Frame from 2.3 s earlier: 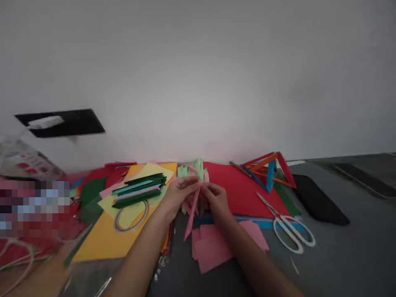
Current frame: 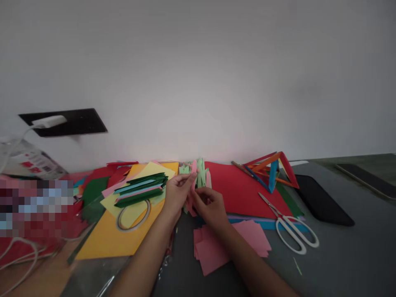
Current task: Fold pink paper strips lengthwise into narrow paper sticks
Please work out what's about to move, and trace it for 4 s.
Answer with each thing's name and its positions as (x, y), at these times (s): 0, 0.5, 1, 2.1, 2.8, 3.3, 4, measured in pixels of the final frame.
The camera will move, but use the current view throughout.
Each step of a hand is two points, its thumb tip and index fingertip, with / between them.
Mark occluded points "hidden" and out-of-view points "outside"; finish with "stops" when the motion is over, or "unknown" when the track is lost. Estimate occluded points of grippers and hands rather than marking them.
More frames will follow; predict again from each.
narrow folded pink paper stick: (193, 186) (199, 184) (195, 182) (192, 174) (191, 176) (192, 176) hidden
pink paper strip: (223, 249) (223, 249) (223, 249) (223, 249) (223, 249) (223, 249) (228, 257)
left hand: (198, 176)/(197, 177) (201, 181)/(203, 181) (198, 177)/(197, 177) (197, 178)/(195, 179) (195, 181)/(191, 175) (191, 180)/(191, 173) outside/(228, 270)
right hand: (193, 194)/(191, 198) (202, 186)/(200, 193) (198, 188)/(199, 202) (198, 188)/(197, 198) (207, 184)/(200, 188) (231, 182)/(218, 183) (237, 257)/(229, 241)

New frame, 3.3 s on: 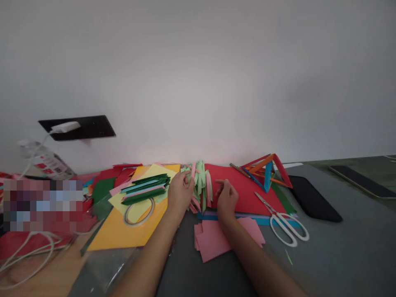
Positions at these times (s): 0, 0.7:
pink paper strip: (223, 239) (225, 248)
left hand: (192, 179)/(192, 173) (218, 284)/(224, 256)
right hand: (228, 181)/(217, 182) (232, 245)/(225, 233)

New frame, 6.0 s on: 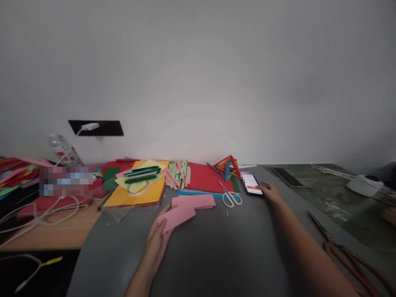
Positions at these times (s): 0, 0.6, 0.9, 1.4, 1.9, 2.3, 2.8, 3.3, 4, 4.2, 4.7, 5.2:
pink paper strip: (177, 217) (181, 216) (187, 216) (182, 221) (181, 221) (182, 224) (181, 223) (179, 224) (192, 223) (192, 221) (193, 221) (190, 219)
left hand: (167, 217)/(166, 204) (168, 218)/(170, 205) (170, 220)/(175, 208) (175, 224)/(182, 213) (174, 225)/(180, 214) (176, 228)/(183, 222) (176, 228)/(183, 226) (173, 225)/(182, 220) (172, 226)/(182, 218) (174, 225)/(182, 227) (178, 227)/(183, 233) (179, 228)/(184, 224)
right hand: (257, 186)/(261, 183) (169, 235)/(163, 228) (173, 235)/(170, 231) (180, 225)/(174, 221) (180, 223)/(180, 222) (180, 221)/(180, 220) (180, 222)/(180, 220) (181, 223)/(182, 223) (178, 227)/(179, 230) (179, 225)/(180, 234) (180, 224)/(179, 232) (182, 224)/(181, 229)

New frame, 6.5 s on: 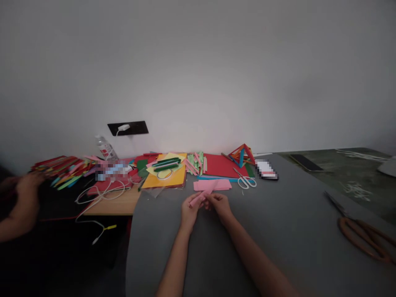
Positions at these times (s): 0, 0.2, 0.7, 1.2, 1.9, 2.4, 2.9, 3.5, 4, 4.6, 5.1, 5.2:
pink paper strip: (204, 194) (205, 194) (205, 194) (205, 195) (203, 203) (206, 203) (206, 204) (207, 209) (208, 212) (209, 215) stops
left hand: (202, 199)/(201, 193) (203, 199)/(203, 194) (203, 199)/(203, 193) (201, 198)/(202, 192) (203, 198)/(205, 197) (204, 200)/(206, 201) (204, 199)/(207, 197) (206, 199)/(206, 200) stops

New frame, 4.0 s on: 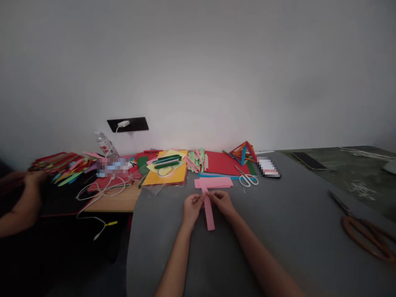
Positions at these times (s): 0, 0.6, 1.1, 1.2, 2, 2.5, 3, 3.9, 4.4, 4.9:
pink paper strip: (209, 210) (210, 212) (210, 213) (211, 214) (210, 216) (209, 219) (208, 216) (208, 197) (209, 193) (208, 189)
right hand: (208, 194)/(207, 199) (208, 194)/(207, 200) (208, 194)/(207, 198) (208, 194)/(207, 197) (208, 195)/(206, 198) (208, 194)/(207, 197) (206, 195)/(206, 202) (217, 186)/(214, 190) (214, 189)/(213, 194) (212, 190)/(211, 195)

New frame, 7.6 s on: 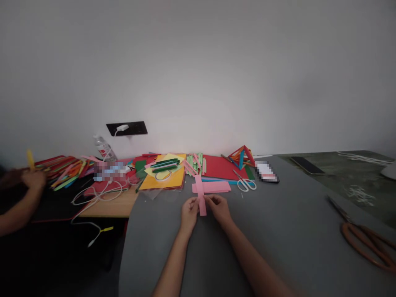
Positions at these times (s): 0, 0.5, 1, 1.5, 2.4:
pink paper strip: (200, 195) (202, 196) (200, 195) (198, 193) (193, 190)

